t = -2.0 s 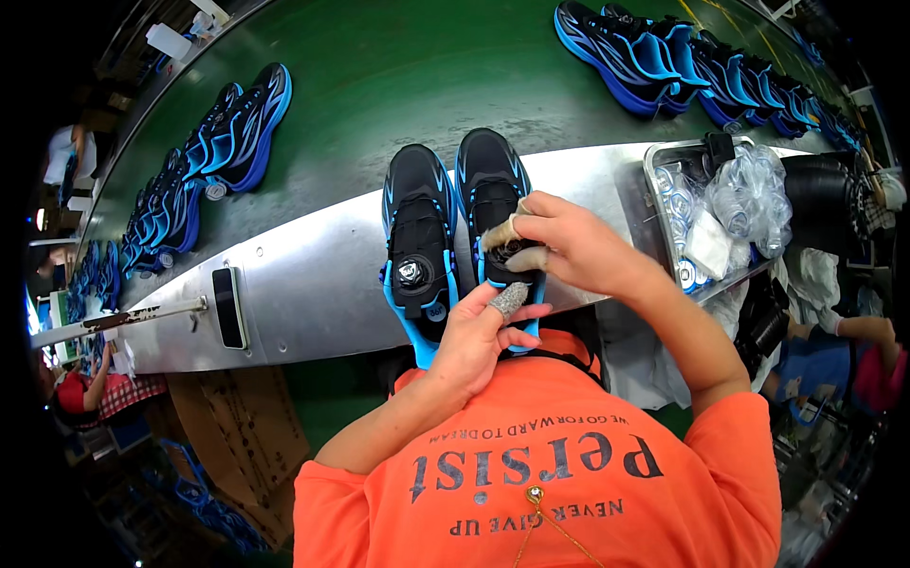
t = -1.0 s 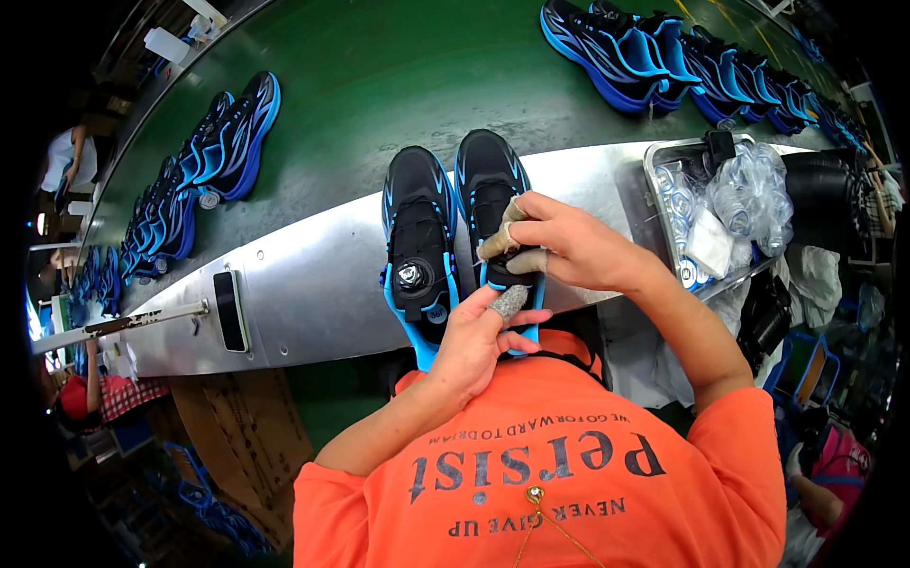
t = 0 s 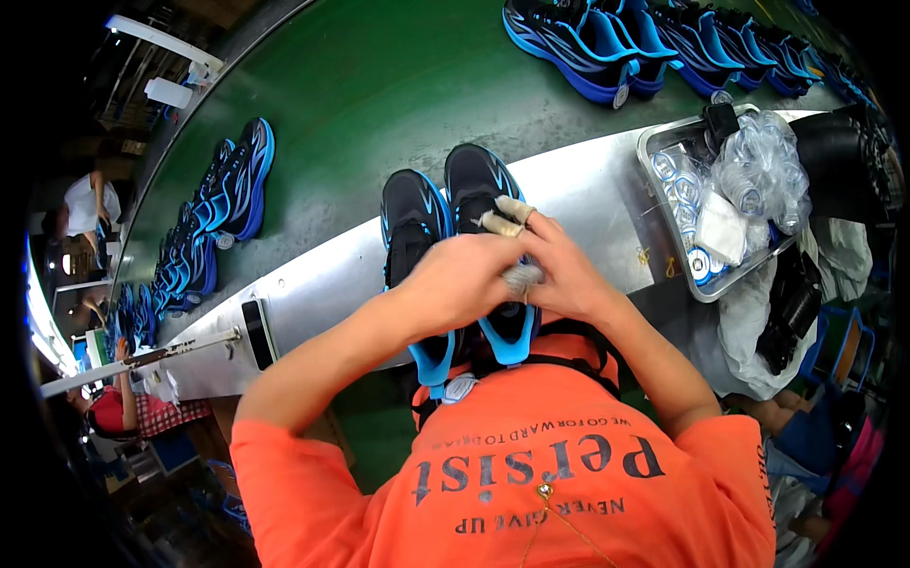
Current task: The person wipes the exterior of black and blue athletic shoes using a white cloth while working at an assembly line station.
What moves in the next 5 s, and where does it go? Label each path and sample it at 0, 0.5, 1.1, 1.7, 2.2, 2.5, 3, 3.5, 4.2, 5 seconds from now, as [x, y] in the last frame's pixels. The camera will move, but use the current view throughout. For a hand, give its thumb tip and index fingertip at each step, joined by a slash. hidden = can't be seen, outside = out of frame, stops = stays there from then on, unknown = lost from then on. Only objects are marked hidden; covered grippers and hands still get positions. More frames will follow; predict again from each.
black and blue athletic shoe: [417, 234] [417, 234] [417, 234] [417, 234] [417, 234] [417, 234] [417, 234] [423, 258] stops
black and blue athletic shoe: [486, 227] [476, 242] [468, 232] [470, 234] [475, 228] [477, 225] [468, 229] stops
left hand: [514, 285]/[499, 269] [496, 314]/[512, 299] [494, 291]/[514, 288] [493, 291]/[514, 278] [491, 295]/[513, 273] [495, 289]/[516, 269] [518, 317]/[537, 308] [436, 303]/[440, 260] [438, 296]/[423, 261] [454, 299]/[458, 296]
right hand: [505, 288]/[489, 223] [507, 276]/[489, 252] [508, 272]/[477, 255] [505, 245]/[487, 230] [500, 277]/[487, 256] [507, 271]/[483, 251] [516, 237]/[505, 229] [414, 218]/[408, 186] [418, 221]/[407, 186] [421, 224]/[407, 193]

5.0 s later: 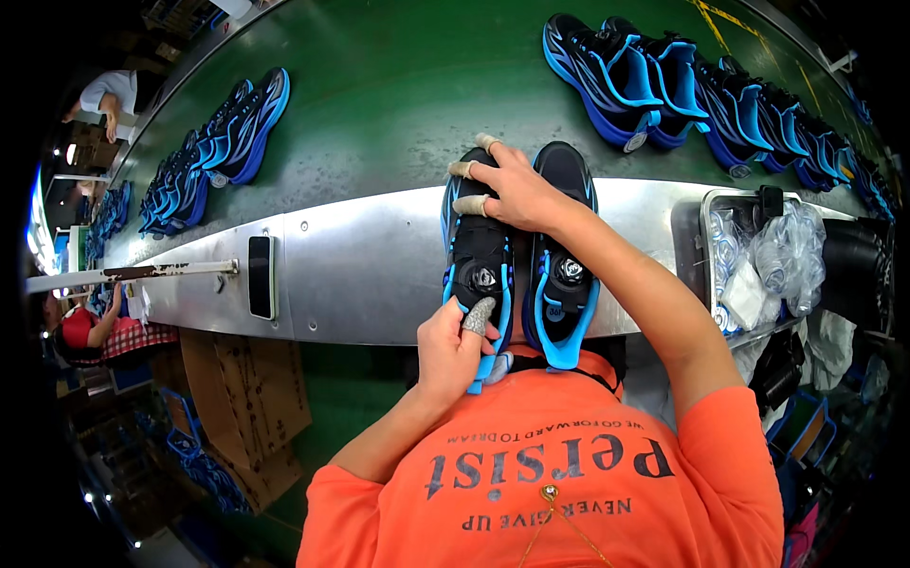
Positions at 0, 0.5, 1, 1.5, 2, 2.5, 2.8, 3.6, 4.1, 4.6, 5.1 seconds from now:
black and blue athletic shoe: [479, 258] [485, 248] [487, 248] [492, 245] [501, 249] [386, 148] [343, 121] stops
black and blue athletic shoe: [563, 258] [563, 258] [563, 258] [563, 258] [563, 258] [465, 154] [412, 92] stops
black and blue athletic shoe: [601, 82] [601, 82] [601, 82] [601, 82] [601, 82] [601, 82] [601, 82] [601, 82] [553, 249] [564, 252] [565, 261]
black and blue athletic shoe: [665, 82] [665, 82] [665, 82] [665, 82] [665, 82] [665, 82] [653, 89] [617, 263] [611, 259] [617, 262] [620, 263]
left hand: [487, 305]/[489, 301] [478, 308]/[495, 298] [492, 309]/[509, 296] [499, 308]/[515, 297] [548, 357]/[556, 324] [414, 177]/[417, 177] [594, 110]/[591, 78] [522, 280]/[517, 239] [545, 298]/[556, 279] [535, 286]/[567, 253] [551, 284]/[576, 252]
right hand: [464, 210]/[455, 172] [494, 287]/[474, 266] [503, 278]/[492, 255] [502, 292]/[477, 273] [602, 223]/[595, 201] [660, 173]/[655, 152] [662, 135]/[666, 113] [633, 275]/[637, 217] [619, 287]/[612, 249] [628, 290]/[615, 262] [627, 300]/[608, 278]

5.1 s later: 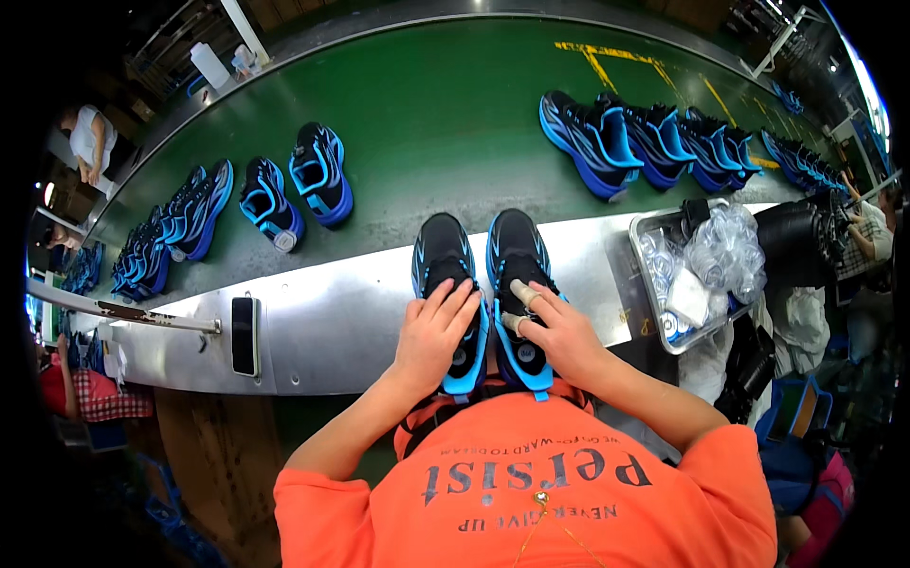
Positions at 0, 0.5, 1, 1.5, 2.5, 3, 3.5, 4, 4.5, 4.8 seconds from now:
black and blue athletic shoe: [449, 298] [450, 293] [454, 293] [460, 298] [466, 294] [472, 291] stops
black and blue athletic shoe: [520, 295] [525, 288] [534, 291] [534, 293] [534, 286] [535, 285] [538, 278] [537, 276] [545, 272] [545, 272]
left hand: [458, 326]/[476, 293] [465, 331]/[471, 298] [460, 329]/[473, 314] [475, 327]/[481, 310] [462, 318]/[470, 284] [465, 324]/[481, 295] [536, 345]/[545, 338] [536, 334]/[548, 332] [480, 327]/[492, 305] [470, 316]/[472, 286]
right hand: [536, 330]/[511, 312] [530, 332]/[513, 294] [541, 317]/[528, 297] [530, 324]/[527, 297] [548, 312]/[541, 286] [540, 318]/[533, 290] [547, 316]/[536, 293] [541, 315]/[540, 291] [479, 251]/[476, 214] [457, 257]/[454, 219]

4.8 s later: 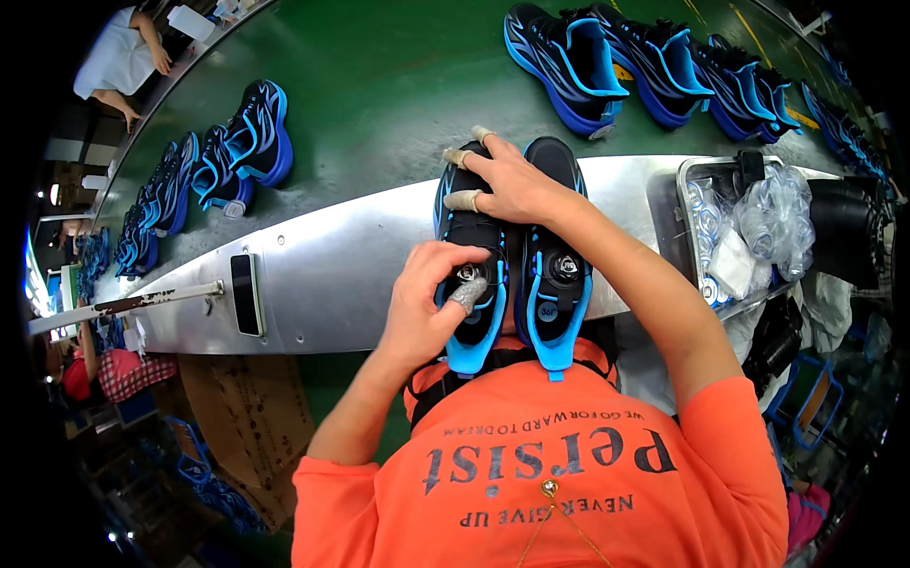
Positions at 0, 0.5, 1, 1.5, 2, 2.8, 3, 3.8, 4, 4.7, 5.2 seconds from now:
black and blue athletic shoe: [472, 253] [476, 253] [477, 253] [480, 249] [483, 249] [490, 245] [489, 245] [493, 240] [500, 234] [321, 93] [321, 93]
black and blue athletic shoe: [555, 258] [555, 258] [555, 258] [555, 258] [555, 258] [555, 258] [555, 258] [555, 258] [577, 242] [390, 88] [390, 88]
black and blue athletic shoe: [566, 71] [566, 71] [566, 71] [566, 71] [566, 71] [566, 71] [566, 71] [566, 71] [566, 71] [525, 71] [540, 231]
black and blue athletic shoe: [657, 70] [657, 70] [657, 70] [657, 70] [657, 70] [657, 70] [657, 70] [657, 70] [657, 70] [611, 75] [596, 216]
left hand: [465, 286]/[467, 248] [464, 294]/[486, 257] [459, 309]/[475, 307] [475, 306]/[491, 290] [484, 298]/[500, 283] [490, 282]/[473, 262] [491, 276]/[475, 264] [532, 338]/[538, 313] [564, 307]/[555, 297] [555, 121]/[549, 98] [526, 344]/[506, 314]
right hand: [454, 205]/[450, 155] [457, 207]/[452, 157] [459, 206]/[453, 160] [478, 214]/[462, 189] [492, 284]/[468, 261] [500, 299]/[487, 231] [504, 296]/[489, 230] [529, 246]/[503, 213] [593, 166]/[566, 151] [637, 117]/[643, 104] [625, 321]/[617, 284]

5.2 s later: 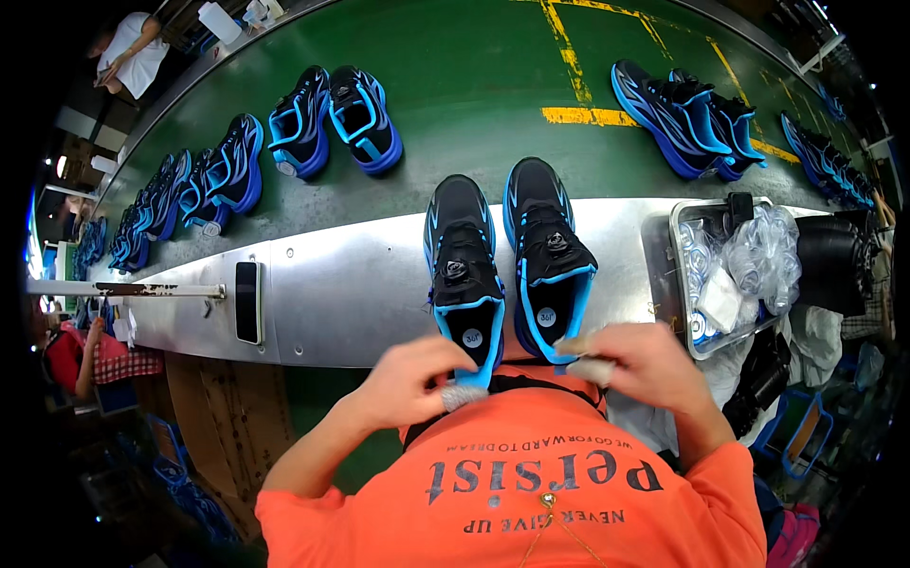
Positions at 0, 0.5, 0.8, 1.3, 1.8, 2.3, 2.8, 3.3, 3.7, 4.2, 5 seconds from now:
black and blue athletic shoe: [464, 281] [472, 287] [478, 280] [494, 281] [509, 282] [511, 279] [509, 281] [506, 276] [507, 275] [508, 273] [517, 270]
black and blue athletic shoe: [549, 261] [550, 285] [561, 281] [572, 278] [579, 281] [585, 279] [581, 282] [574, 277] [576, 277] stops
left hand: [475, 386]/[458, 356] [471, 308]/[489, 278] [474, 327]/[499, 298] [475, 317]/[494, 284] [479, 316]/[492, 302] [474, 309]/[494, 280] [482, 312]/[502, 277] [497, 309]/[512, 271] [493, 306]/[510, 266] [504, 304]/[510, 271] [521, 306]/[521, 281]
right hand: [578, 369]/[571, 331] [556, 292]/[551, 262] [556, 333]/[543, 309] [562, 323]/[550, 296] [559, 312]/[552, 298] [555, 308]/[556, 288] [566, 313]/[569, 287] [574, 307]/[575, 276] [576, 308]/[573, 278] [578, 303]/[577, 270] [575, 296]/[581, 278]

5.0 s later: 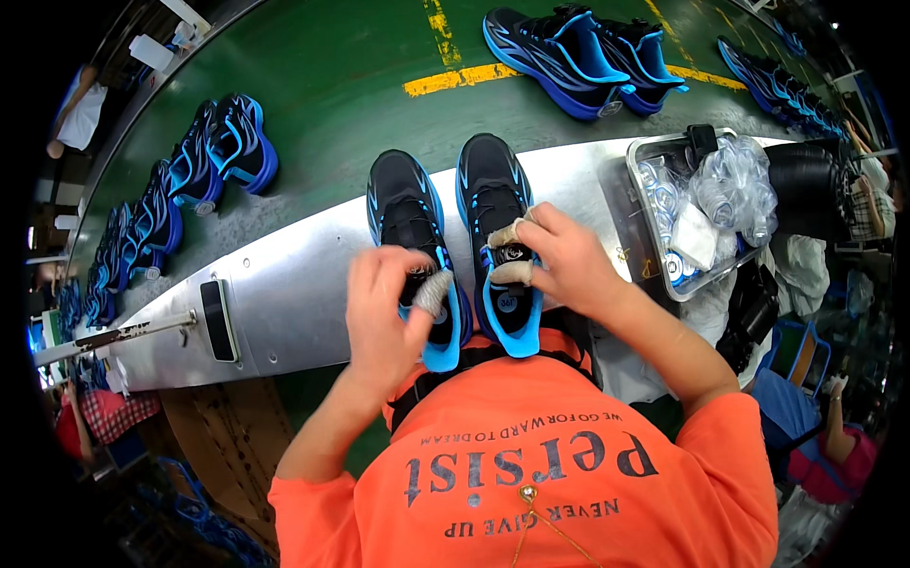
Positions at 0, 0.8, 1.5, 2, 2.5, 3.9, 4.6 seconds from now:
black and blue athletic shoe: [415, 256] [424, 245] [424, 245] [426, 251] [428, 248] [266, 133] [266, 133]
black and blue athletic shoe: [499, 241] [498, 230] [512, 230] [329, 102] stops
black and blue athletic shoe: [556, 64] [556, 64] [556, 64] [556, 64] [556, 64] [510, 63] [468, 235]
black and blue athletic shoe: [637, 65] [637, 65] [637, 65] [637, 65] [637, 65] [590, 59] [550, 223]
left hand: [437, 293]/[430, 265] [512, 288]/[528, 281] [528, 297]/[535, 283] [431, 284]/[439, 245] [446, 310]/[459, 284] [585, 109]/[577, 74] [468, 277]/[448, 230]
right hand: [500, 269]/[504, 247] [519, 271]/[488, 248] [521, 259]/[512, 234] [496, 233]/[477, 216] [442, 276]/[434, 252] [620, 96]/[624, 86] [582, 251]/[571, 198]

